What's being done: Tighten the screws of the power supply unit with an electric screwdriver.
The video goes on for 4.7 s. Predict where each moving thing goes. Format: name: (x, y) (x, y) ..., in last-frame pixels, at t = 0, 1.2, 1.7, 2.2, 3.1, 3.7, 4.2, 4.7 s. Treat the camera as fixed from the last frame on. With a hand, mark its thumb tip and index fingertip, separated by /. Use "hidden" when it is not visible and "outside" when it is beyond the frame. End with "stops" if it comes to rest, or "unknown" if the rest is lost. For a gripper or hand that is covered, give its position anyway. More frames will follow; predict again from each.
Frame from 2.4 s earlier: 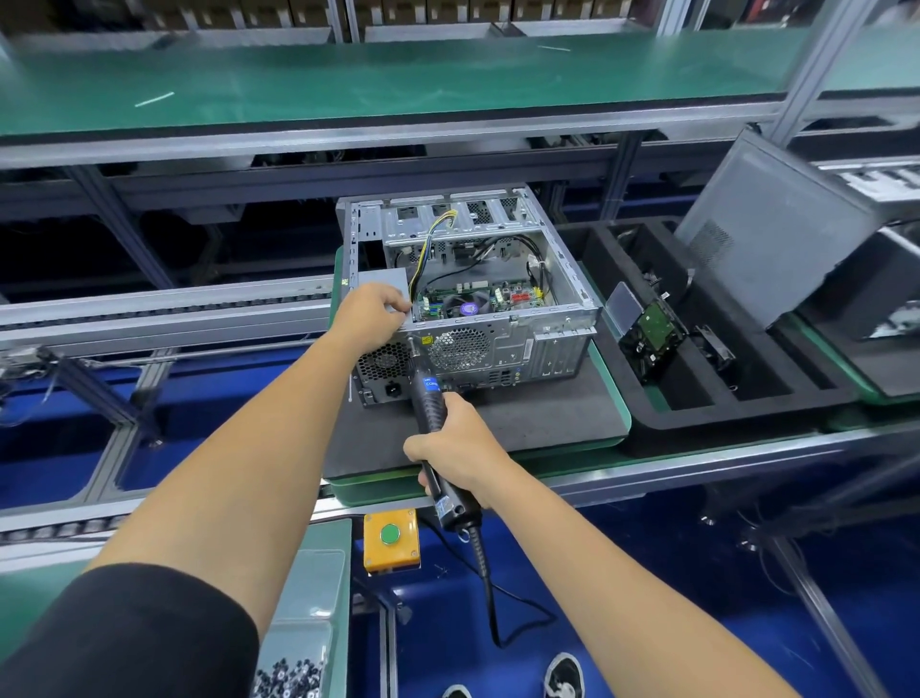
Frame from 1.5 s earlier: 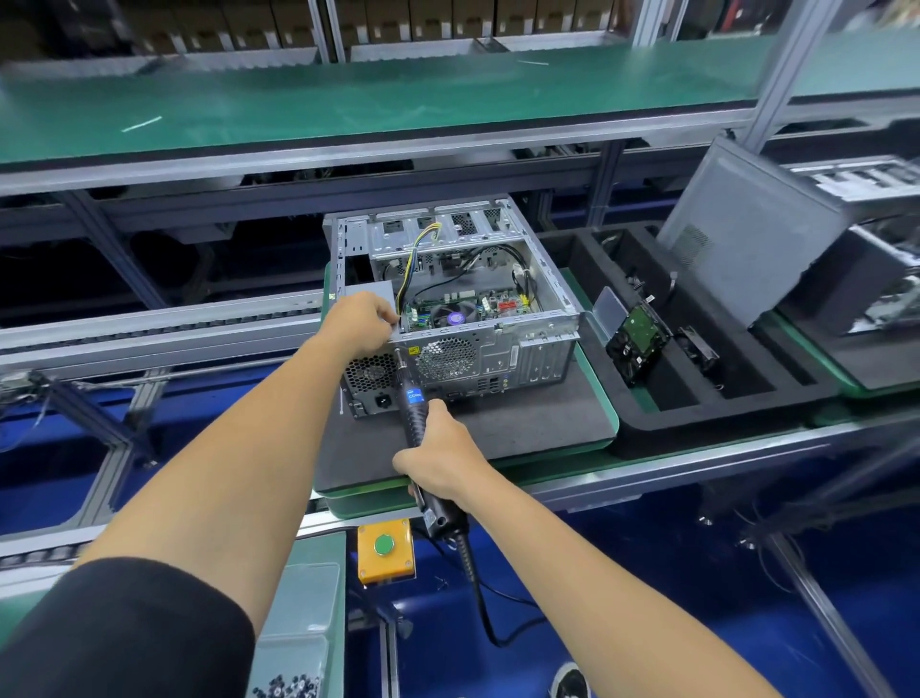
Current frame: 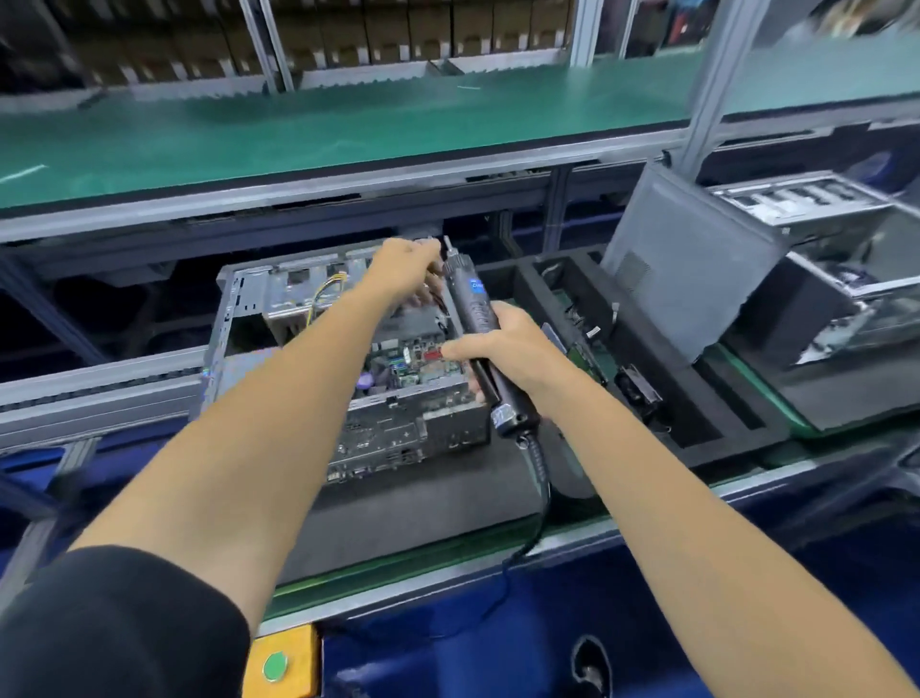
black electric screwdriver: (487, 343) (626, 344) (620, 327) (572, 312) (532, 325) (311, 469) (259, 618) (274, 628)
left hand: (434, 246)/(438, 274) (554, 398)/(552, 394) (544, 338)/(552, 343) (509, 257)/(509, 250) (443, 260)/(453, 255) (252, 338)/(263, 339) (225, 398)/(207, 373) (223, 393)/(206, 368)
right hand: (442, 351)/(459, 329) (612, 349)/(609, 340) (603, 333)/(603, 321) (555, 322)/(556, 306) (516, 343)/(506, 323) (271, 490)/(282, 458) (202, 661)/(237, 601) (231, 660)/(258, 611)

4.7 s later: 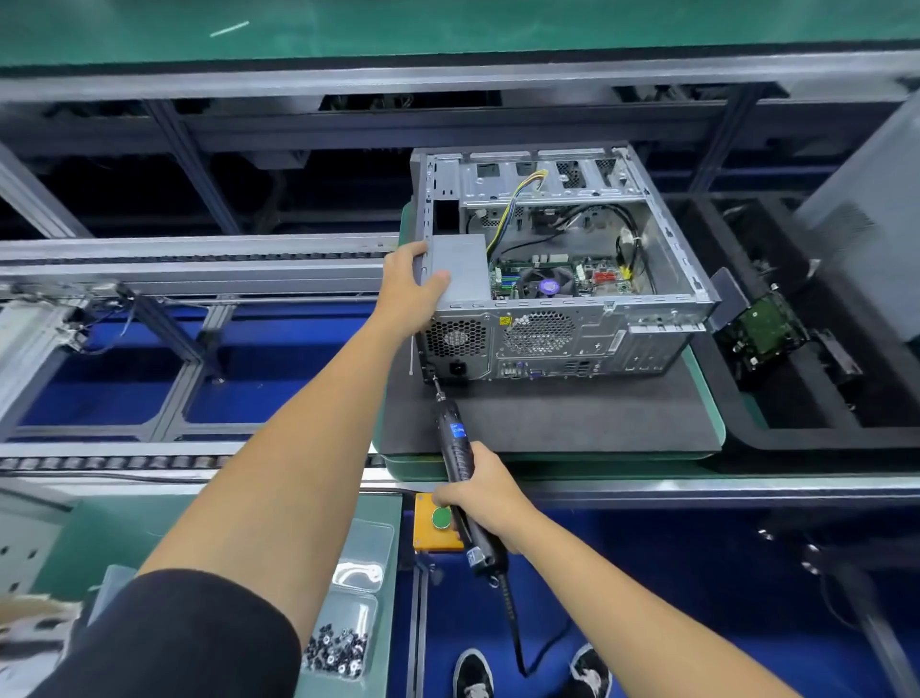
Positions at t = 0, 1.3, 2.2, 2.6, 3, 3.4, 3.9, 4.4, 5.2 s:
black electric screwdriver: (466, 485) (456, 475) (464, 466) (535, 351) (752, 259) (852, 252) (836, 278) (837, 281) (843, 286)
left hand: (445, 267)/(425, 241) (445, 266)/(427, 243) (444, 264)/(427, 243) (447, 160)/(463, 187) (693, 137)/(697, 165) (768, 221)/(780, 234) (714, 329)/(711, 327) (711, 328)/(705, 329) (711, 311)/(703, 317)
right hand: (433, 500)/(449, 468) (423, 486)/(442, 458) (428, 478)/(449, 449) (498, 373)/(507, 329) (712, 275)/(724, 246) (822, 262)/(830, 243) (820, 284)/(810, 268) (817, 288)/(814, 274) (826, 289)/(818, 276)

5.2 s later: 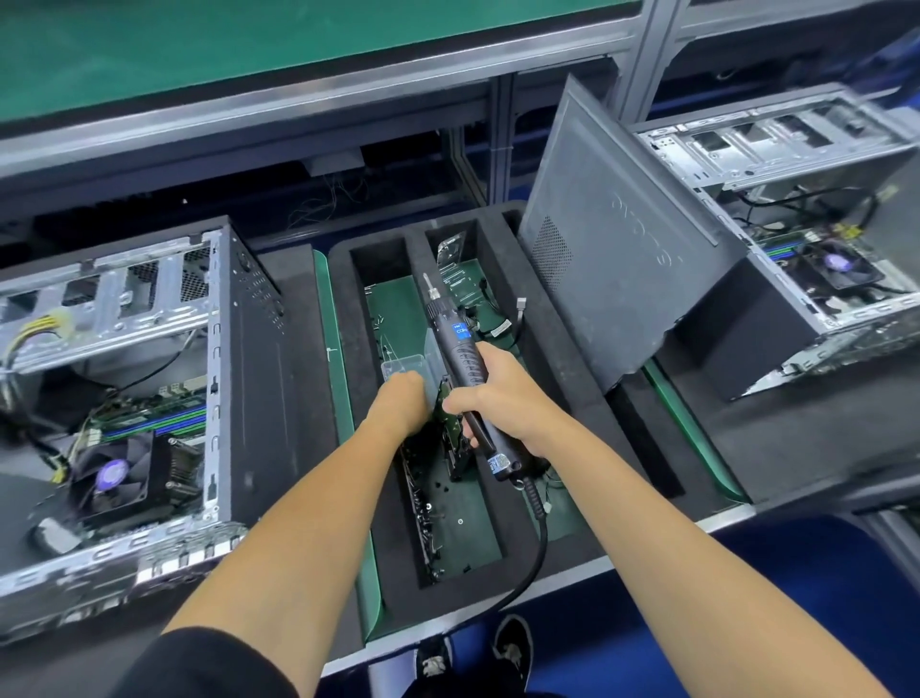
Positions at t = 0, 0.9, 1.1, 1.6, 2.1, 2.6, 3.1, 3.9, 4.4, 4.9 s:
black electric screwdriver: (477, 389) (480, 418) (490, 421) (493, 424) (459, 412) (405, 414) (416, 415) (153, 536) outside outside
left hand: (407, 399)/(407, 404) (429, 484)/(433, 473) (434, 482)/(440, 479) (437, 499)/(438, 487) (397, 378)/(406, 388) (319, 272)/(331, 287) (338, 255)/(344, 272) (54, 313)/(53, 351) outside outside
right hand: (449, 404)/(456, 375) (452, 440)/(463, 409) (461, 442)/(471, 411) (465, 445)/(476, 417) (428, 438)/(434, 402) (373, 445)/(389, 406) (379, 444)/(395, 404) (94, 579)/(125, 520) outside outside

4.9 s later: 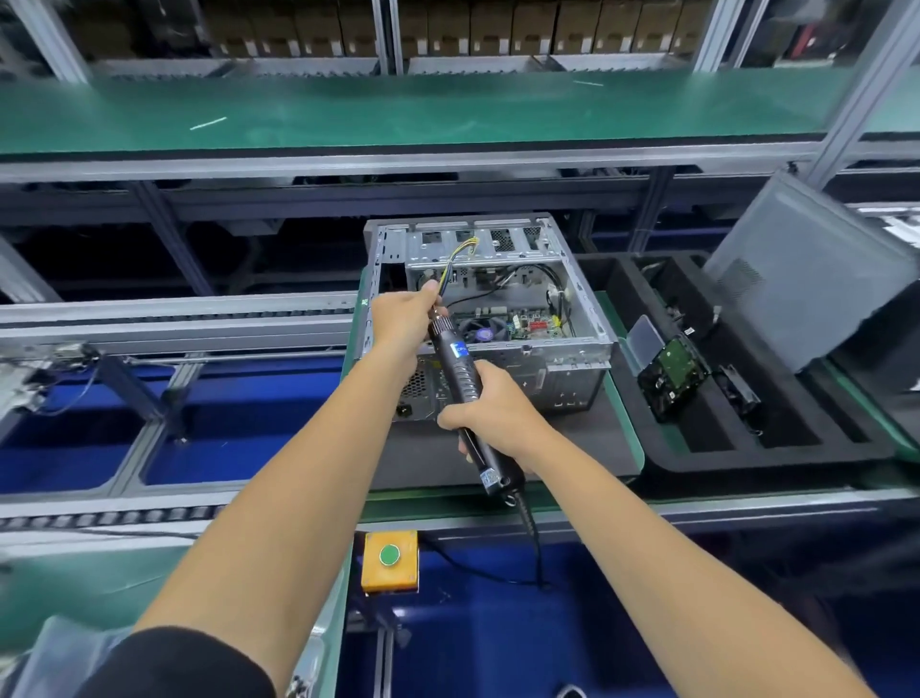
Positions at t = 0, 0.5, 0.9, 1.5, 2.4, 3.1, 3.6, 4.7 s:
black electric screwdriver: (473, 402) (459, 462) (452, 507) (459, 518) (453, 510) stops
left hand: (433, 286)/(442, 303) (381, 317)/(391, 335) (386, 333)/(397, 339) (393, 342)/(396, 357) stops
right hand: (442, 419)/(456, 391) (421, 475)/(441, 446) (418, 527)/(435, 492) (433, 533)/(448, 504) (430, 524)/(446, 498) (427, 522)/(442, 497) (426, 522)/(442, 497) (421, 517)/(439, 495)

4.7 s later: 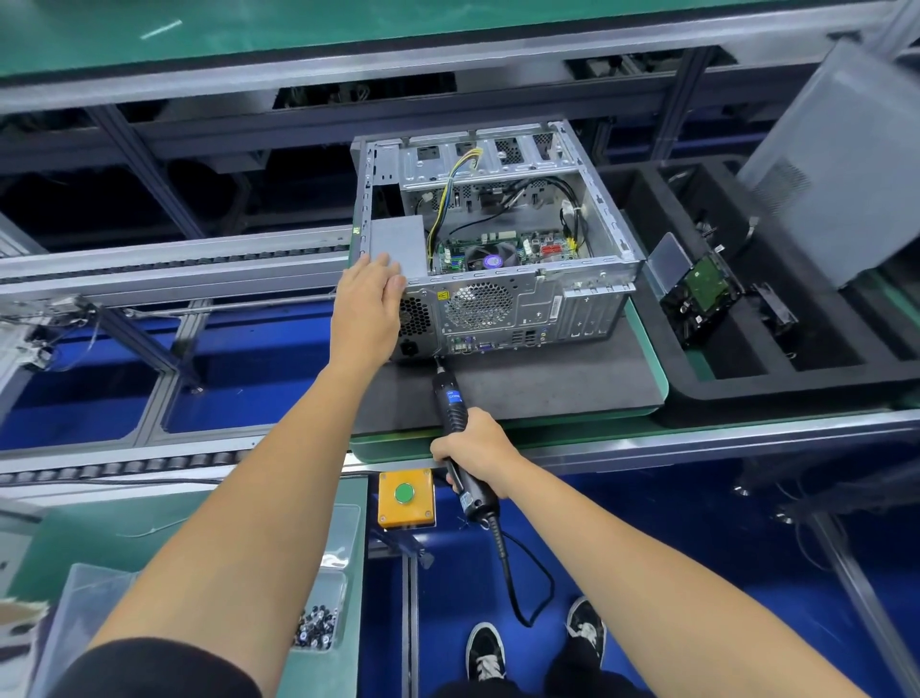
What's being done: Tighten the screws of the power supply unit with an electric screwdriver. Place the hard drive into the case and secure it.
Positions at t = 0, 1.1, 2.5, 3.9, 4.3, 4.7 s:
black electric screwdriver: (461, 445) (466, 446) (769, 179) (840, 177) (859, 75) (721, 69)
black cooling fan: (773, 312) (773, 312) (773, 312) (793, 287) (784, 112) (630, 86)
left hand: (392, 275)/(398, 290) (393, 272)/(396, 284) (701, 116)/(714, 140) (799, 269)/(800, 256) (770, 100)/(756, 113) (596, 82)/(612, 79)
right hand: (433, 457)/(451, 434) (440, 461)/(456, 436) (747, 175)/(741, 154) (814, 179)/(827, 170) (828, 73)/(833, 61) (687, 68)/(699, 58)

